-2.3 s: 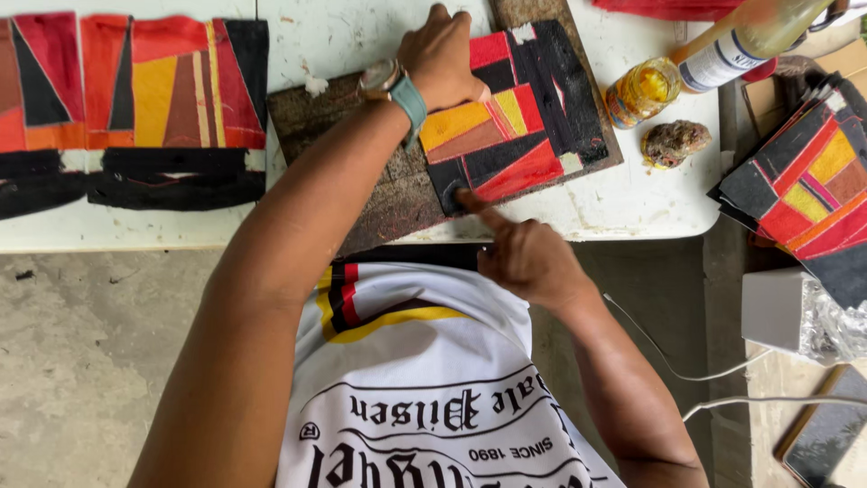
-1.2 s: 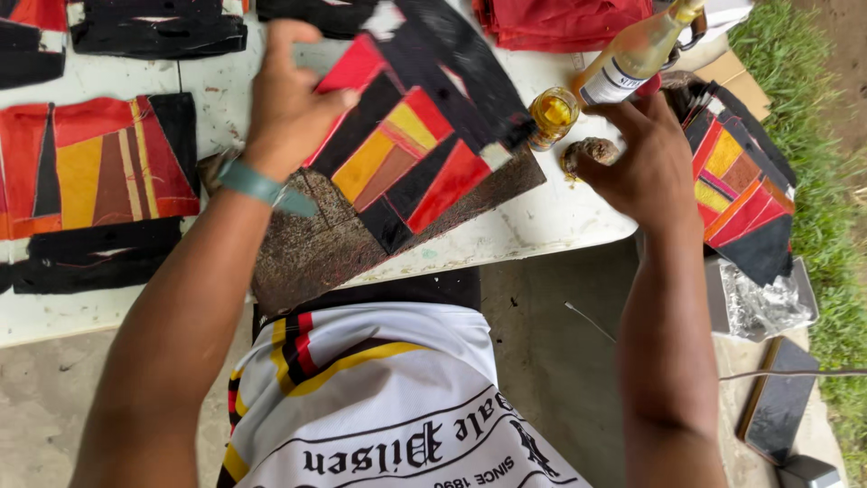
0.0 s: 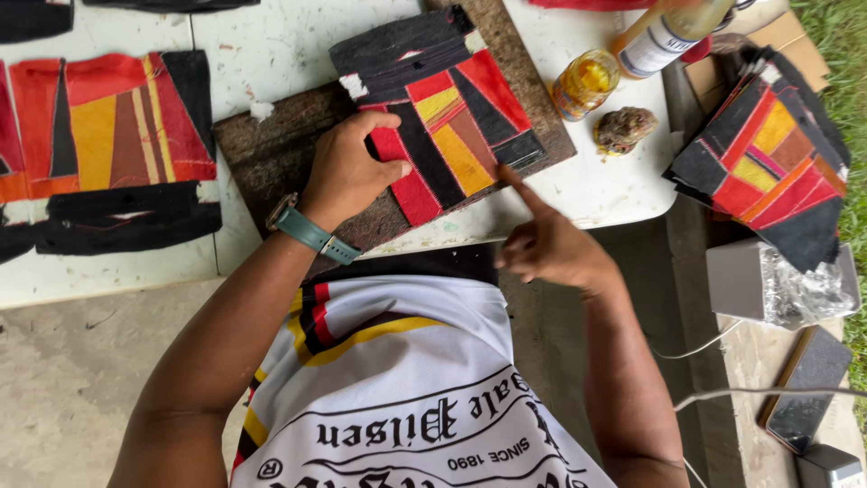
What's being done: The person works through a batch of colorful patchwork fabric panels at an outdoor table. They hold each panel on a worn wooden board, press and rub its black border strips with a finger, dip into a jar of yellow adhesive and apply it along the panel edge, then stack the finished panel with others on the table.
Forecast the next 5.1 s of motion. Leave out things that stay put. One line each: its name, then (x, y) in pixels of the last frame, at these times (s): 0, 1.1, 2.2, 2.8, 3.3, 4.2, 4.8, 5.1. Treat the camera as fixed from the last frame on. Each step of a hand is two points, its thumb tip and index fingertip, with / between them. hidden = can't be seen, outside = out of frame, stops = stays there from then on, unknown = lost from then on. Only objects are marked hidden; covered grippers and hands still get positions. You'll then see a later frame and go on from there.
patchwork fabric panel with red side strip: (436, 115) (437, 113) (440, 107) (445, 111) (441, 111) (442, 109) (429, 82) (418, 114)
left hand: (407, 165)/(394, 121) (407, 163)/(396, 119) (409, 163)/(402, 119) (406, 96)/(368, 14) (404, 104)/(363, 23) (411, 97)/outside (365, 24)/outside (374, 150)/(361, 110)
right hand: (515, 263)/(513, 179) (472, 253)/(459, 168) (507, 220)/(485, 161) (558, 170)/(550, 131) (601, 105)/(607, 88) (501, 224)/(478, 166) (562, 160)/(581, 122) (587, 110)/(611, 47)

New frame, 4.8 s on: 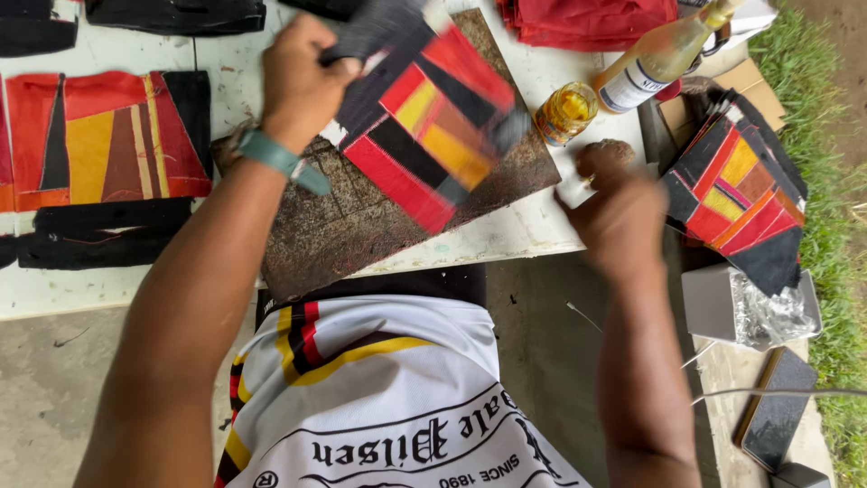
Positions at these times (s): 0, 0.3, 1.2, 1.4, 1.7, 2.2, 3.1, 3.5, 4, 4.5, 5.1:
patchwork fabric panel with red side strip: (423, 111) (412, 141) (435, 145) stops
left hand: (364, 56)/(336, 28) (369, 173)/(357, 135) (393, 184)/(357, 119) stops
right hand: (548, 188)/(565, 154) (570, 142)/(592, 86) (575, 235)/(572, 160) (524, 252)/(524, 170) (497, 273)/(492, 185) (490, 270)/(474, 199) (585, 145)/(590, 116) (587, 143)/(601, 121) (519, 240)/(524, 155) (498, 255)/(492, 182) (582, 157)/(588, 115)

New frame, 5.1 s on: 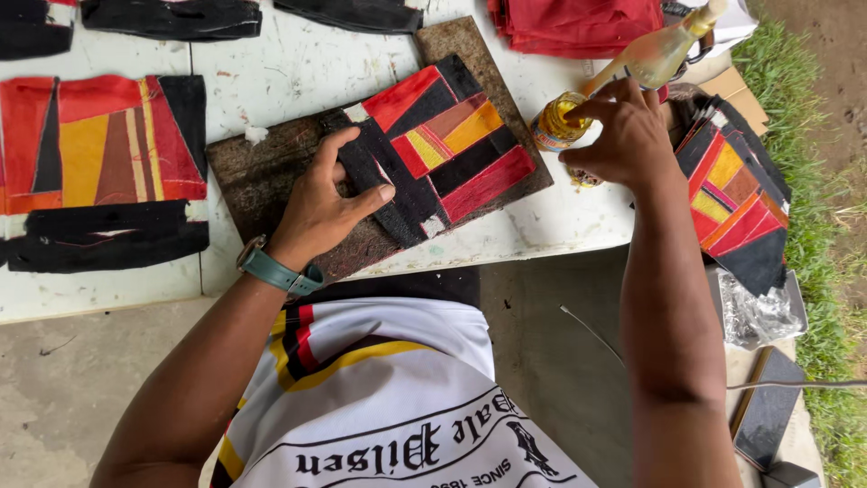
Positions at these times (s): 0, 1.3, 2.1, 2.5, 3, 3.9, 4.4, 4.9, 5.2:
patchwork fabric panel with red side strip: (427, 150) (430, 148) (429, 146) (442, 139) (463, 62) outside stops
patchwork fabric panel with pink stripe and black corner: (736, 194) (736, 194) (736, 194) (736, 194) (736, 194) (736, 194) (736, 194) (761, 206) (759, 203)
left hand: (388, 190)/(356, 128) (386, 189)/(350, 129) (364, 146)/(349, 122) (386, 136)/(373, 108) (368, 111)/(339, 66) outside (469, 138)/(522, 121) (499, 217)/(512, 194) (472, 207)/(489, 195)
right hand: (574, 162)/(579, 122) (454, 278)/(436, 219) (526, 218)/(517, 162) (533, 206)/(524, 156) (514, 225)/(530, 176) (483, 229)/(510, 174) (454, 230)/(532, 114) (636, 219)/(706, 139) (738, 187)/(778, 136)

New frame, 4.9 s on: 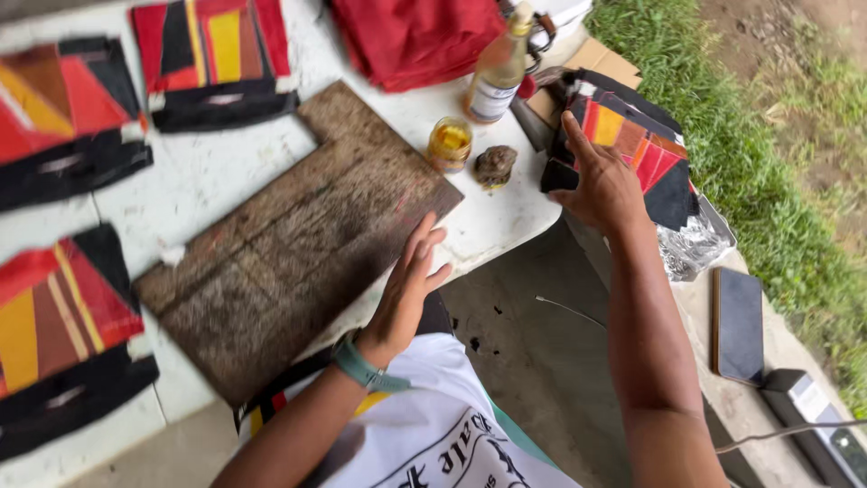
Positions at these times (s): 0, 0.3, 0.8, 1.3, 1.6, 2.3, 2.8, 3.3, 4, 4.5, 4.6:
patchwork fabric panel with pink stripe and black corner: (637, 152) (635, 149) (710, 139) (485, 278) (333, 242) (333, 204) (328, 199) stops
left hand: (418, 245)/(431, 217) (390, 245)/(410, 226) (394, 251)/(415, 236) (390, 269)/(393, 251) (278, 245)/(228, 213) (312, 236)/(305, 215) (316, 238)/(301, 207) stops
right hand: (553, 197)/(577, 108) (623, 139)/(632, 86) (817, 126)/outside (499, 155)/(519, 97) (466, 165)/(469, 128) (470, 177)/(452, 139) (488, 260)/(462, 182) (445, 310)/(415, 230) (456, 249)/(440, 199) (436, 292)/(411, 220) (418, 304)/(389, 231)

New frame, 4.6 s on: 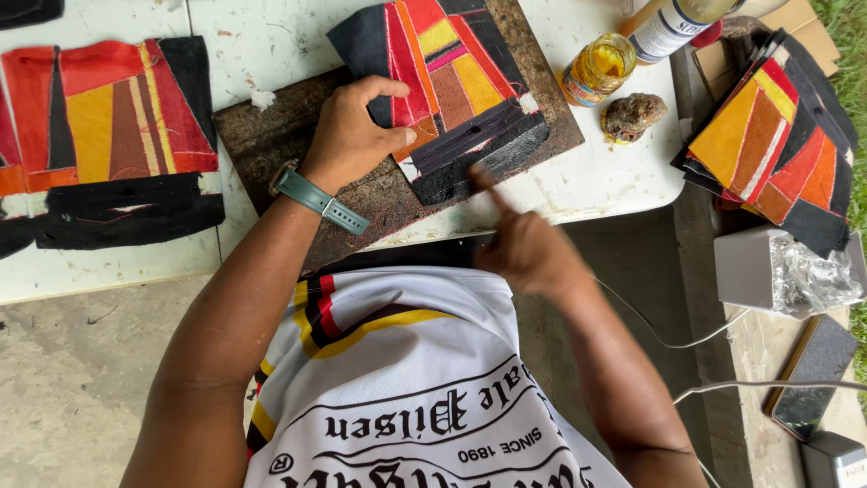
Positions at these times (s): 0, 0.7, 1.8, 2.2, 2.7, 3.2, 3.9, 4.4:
patchwork fabric panel with pink stripe and black corner: (444, 89) (445, 86) (445, 88) (401, 66) (452, 112) stops
left hand: (410, 133)/(404, 92) (415, 136)/(394, 65) (407, 57)/(386, 0) (353, 111)/(336, 66) (413, 175)/(414, 140) stops
right hand: (496, 238)/(494, 150) (482, 240)/(456, 185) (493, 251)/(470, 201) (616, 123)/(617, 60) (648, 129)/(631, 77) (550, 228)/(546, 145) (553, 218)/(541, 148) (557, 202)/(545, 145)

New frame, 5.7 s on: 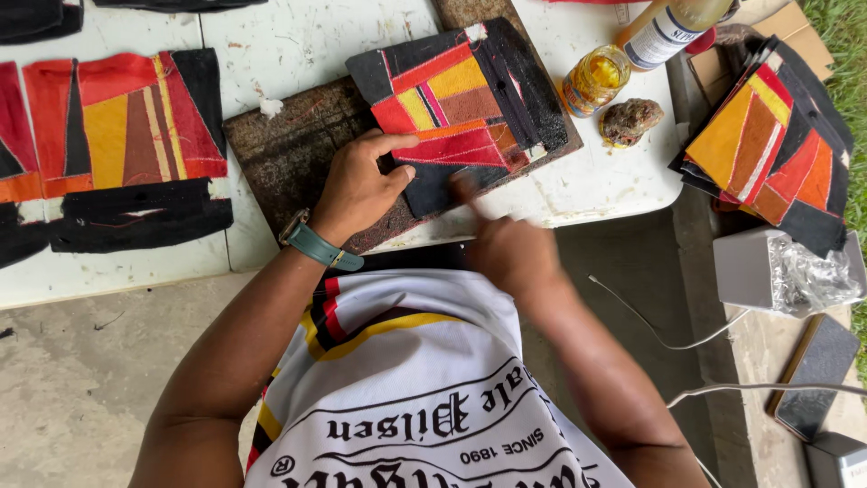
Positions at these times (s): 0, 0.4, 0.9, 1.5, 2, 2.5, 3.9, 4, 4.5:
left hand: (411, 171)/(414, 142) (410, 177)/(410, 148) (402, 180)/(377, 119) (397, 141)/(378, 84) (412, 117)/(373, 61) (408, 76)/(383, 39) (418, 152)/(413, 123) (419, 153)/(414, 123) (422, 153)/(415, 113)
right hand: (481, 216)/(468, 152) (609, 113)/(619, 91) (614, 103)/(630, 77) (449, 282)/(429, 188) (459, 284)/(444, 208) (493, 257)/(475, 210) (608, 135)/(599, 86) (612, 132)/(599, 85) (615, 209)/(609, 119)

